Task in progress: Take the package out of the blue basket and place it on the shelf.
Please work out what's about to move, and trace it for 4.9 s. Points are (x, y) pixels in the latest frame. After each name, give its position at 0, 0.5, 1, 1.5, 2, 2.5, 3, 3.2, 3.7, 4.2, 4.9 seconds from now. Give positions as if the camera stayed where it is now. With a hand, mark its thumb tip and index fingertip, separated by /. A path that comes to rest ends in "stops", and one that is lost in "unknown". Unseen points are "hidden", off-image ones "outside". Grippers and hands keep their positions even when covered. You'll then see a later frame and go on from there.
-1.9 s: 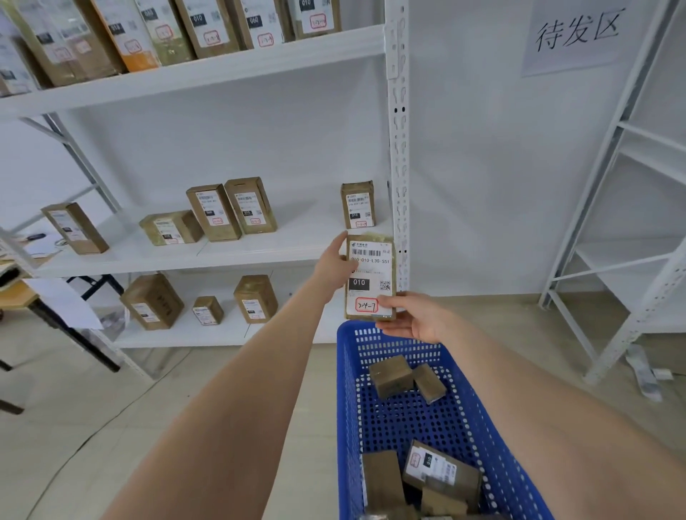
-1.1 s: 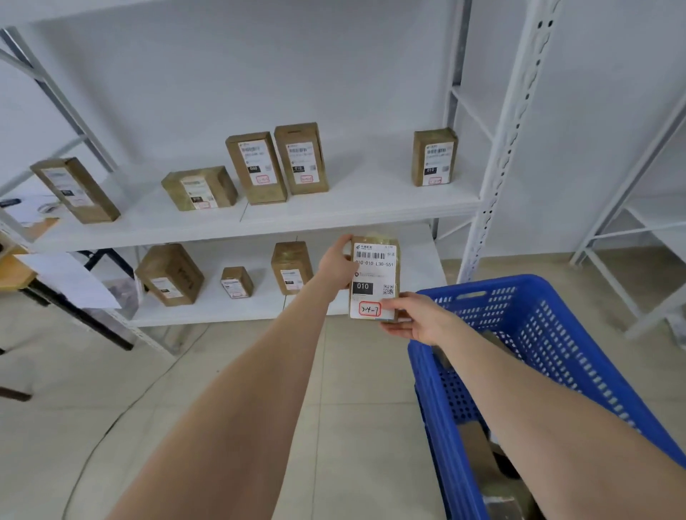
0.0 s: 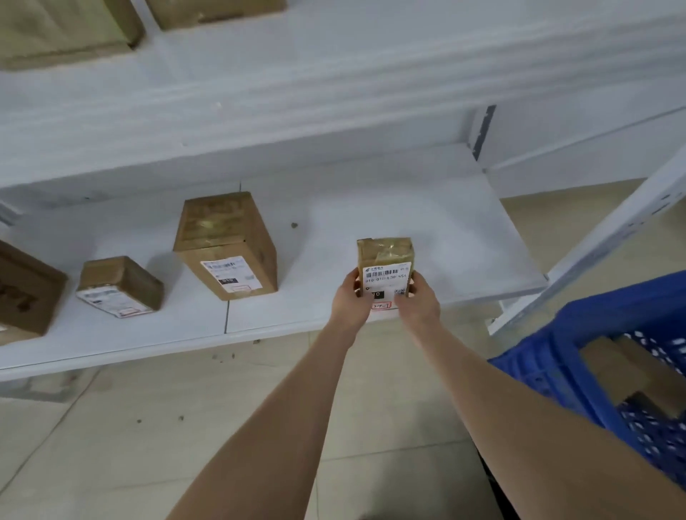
small tape-wrapped parcel: (385, 272) (380, 274) (378, 274) (380, 270) (378, 250) stops
small brown cardboard box: (613, 368) (613, 368) (613, 368) (613, 368) (613, 368) (613, 368) (613, 368) (613, 368) (613, 368) (611, 379) outside
left hand: (366, 299)/(366, 274) (364, 303)/(362, 275) (356, 272)/(359, 242) (353, 273)/(363, 248) (356, 253)/(365, 229) (353, 265)/(364, 224) (391, 273)/(401, 238) (482, 264)/(502, 237) outside (590, 382)/(559, 350) outside
right hand: (402, 298)/(401, 272) (390, 295)/(396, 271) (389, 267)/(391, 240) (392, 266)/(379, 252) (391, 247)/(378, 235) (401, 258)/(388, 228) (444, 272)/(441, 230) (561, 285)/(557, 234) outside (635, 416)/(628, 409) outside

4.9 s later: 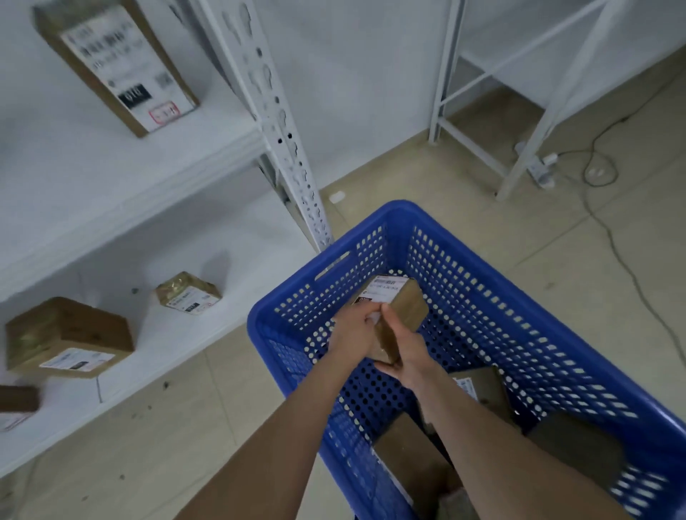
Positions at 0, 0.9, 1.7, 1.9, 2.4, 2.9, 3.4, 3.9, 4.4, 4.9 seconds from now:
small brown cardboard box: (388, 312) (326, 352) outside outside (34, 424) (116, 348) (149, 327) (146, 329) (148, 319) (144, 303)
left hand: (371, 313)/(386, 304) (191, 388)/(223, 354) outside outside outside (73, 364)/(64, 349) (127, 347)/(117, 338) (126, 360)/(115, 333) (133, 359)/(118, 329) (126, 343)/(115, 313)
right hand: (378, 302)/(378, 327) (371, 392)/(357, 381) outside outside (29, 470)/(30, 413) (131, 368)/(124, 347) (166, 342)/(157, 324) (159, 347)/(150, 320) (153, 348)/(138, 323) (153, 332)/(134, 307)

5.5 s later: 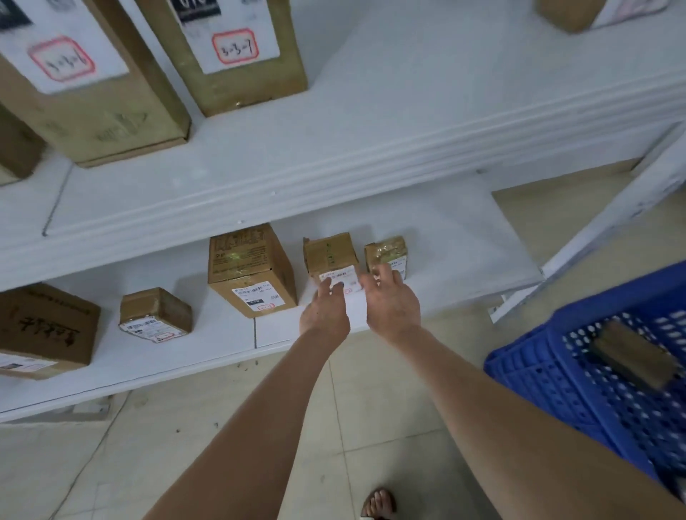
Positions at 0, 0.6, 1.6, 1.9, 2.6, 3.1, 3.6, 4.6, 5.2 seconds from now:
left hand: (332, 315)/(338, 282) outside outside outside outside unknown
right hand: (378, 303)/(364, 273) outside outside outside outside unknown

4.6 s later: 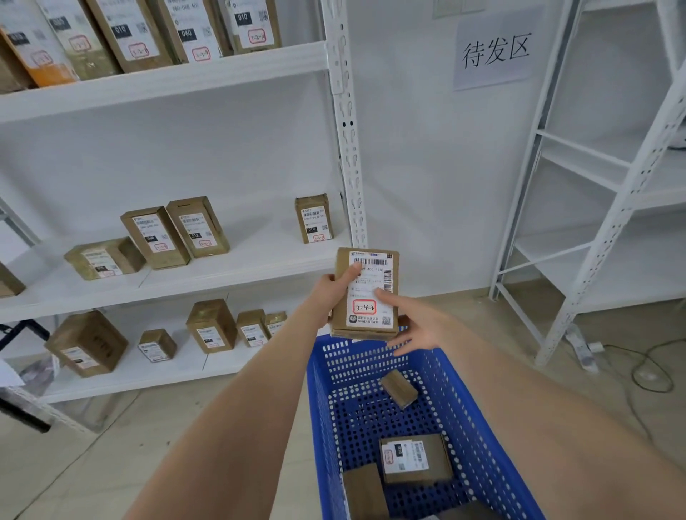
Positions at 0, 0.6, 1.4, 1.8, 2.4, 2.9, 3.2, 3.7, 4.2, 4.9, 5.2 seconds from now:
thick brown cardboard box: (366, 293) (354, 299) (211, 337) (119, 350) (90, 340) (78, 347) (80, 352) (99, 356) (89, 350) (99, 342) (104, 338)
left hand: (362, 264)/(354, 281) (341, 272)/(327, 253) (195, 316)/(197, 294) (105, 334)/(114, 312) (86, 334)/(97, 321) (85, 333)/(87, 337) (86, 344)/(90, 347) (100, 360)/(109, 354) (93, 368)/(101, 349) (101, 361)/(110, 344) (105, 357)/(114, 341)
right hand: (368, 294)/(376, 307) (361, 309)/(368, 313) (221, 352)/(232, 350) (130, 363)/(144, 359) (101, 344)/(112, 353) (95, 358)/(112, 356) (97, 359)/(109, 358) (119, 371)/(122, 361) (110, 371)/(115, 353) (116, 362)/(122, 343) (120, 357)/(125, 339)

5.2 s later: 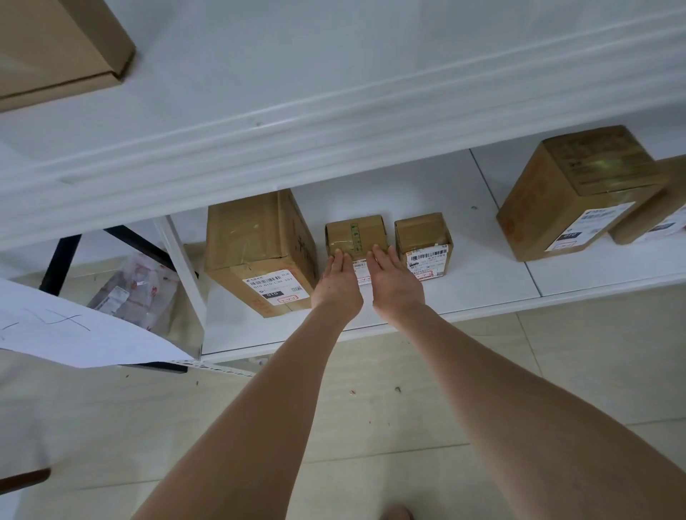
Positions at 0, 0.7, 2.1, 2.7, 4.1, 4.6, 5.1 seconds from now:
left hand: (345, 286)/(342, 247) (562, 307)/(568, 259) outside outside unknown
right hand: (380, 284)/(372, 242) (633, 345)/(636, 279) outside outside unknown

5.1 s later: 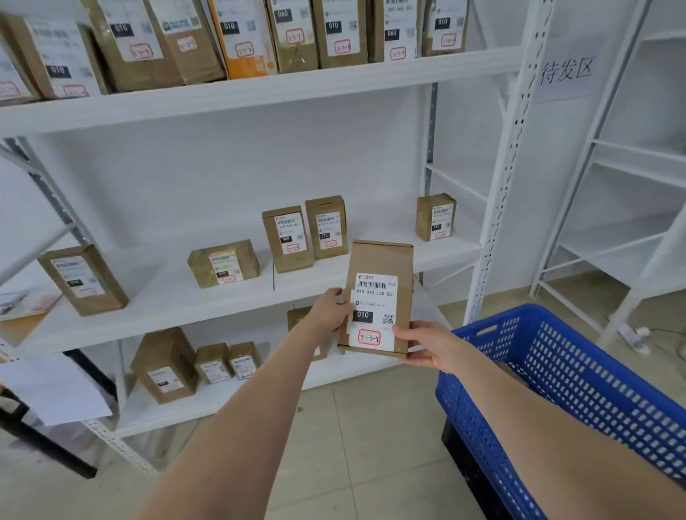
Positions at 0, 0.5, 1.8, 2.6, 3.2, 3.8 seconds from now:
flat brown cardboard box: (377, 298) (412, 260) (374, 226) (379, 222) (376, 216) (375, 216)
left hand: (353, 305)/(342, 291) (391, 271)/(385, 260) (364, 236)/(351, 224) (365, 219)/(368, 192) (362, 213)/(365, 188) (360, 216)/(363, 194)
right hand: (390, 333)/(393, 331) (424, 287)/(426, 278) (386, 235)/(397, 222) (394, 213)/(377, 197) (389, 208)/(375, 193) (387, 205)/(373, 193)

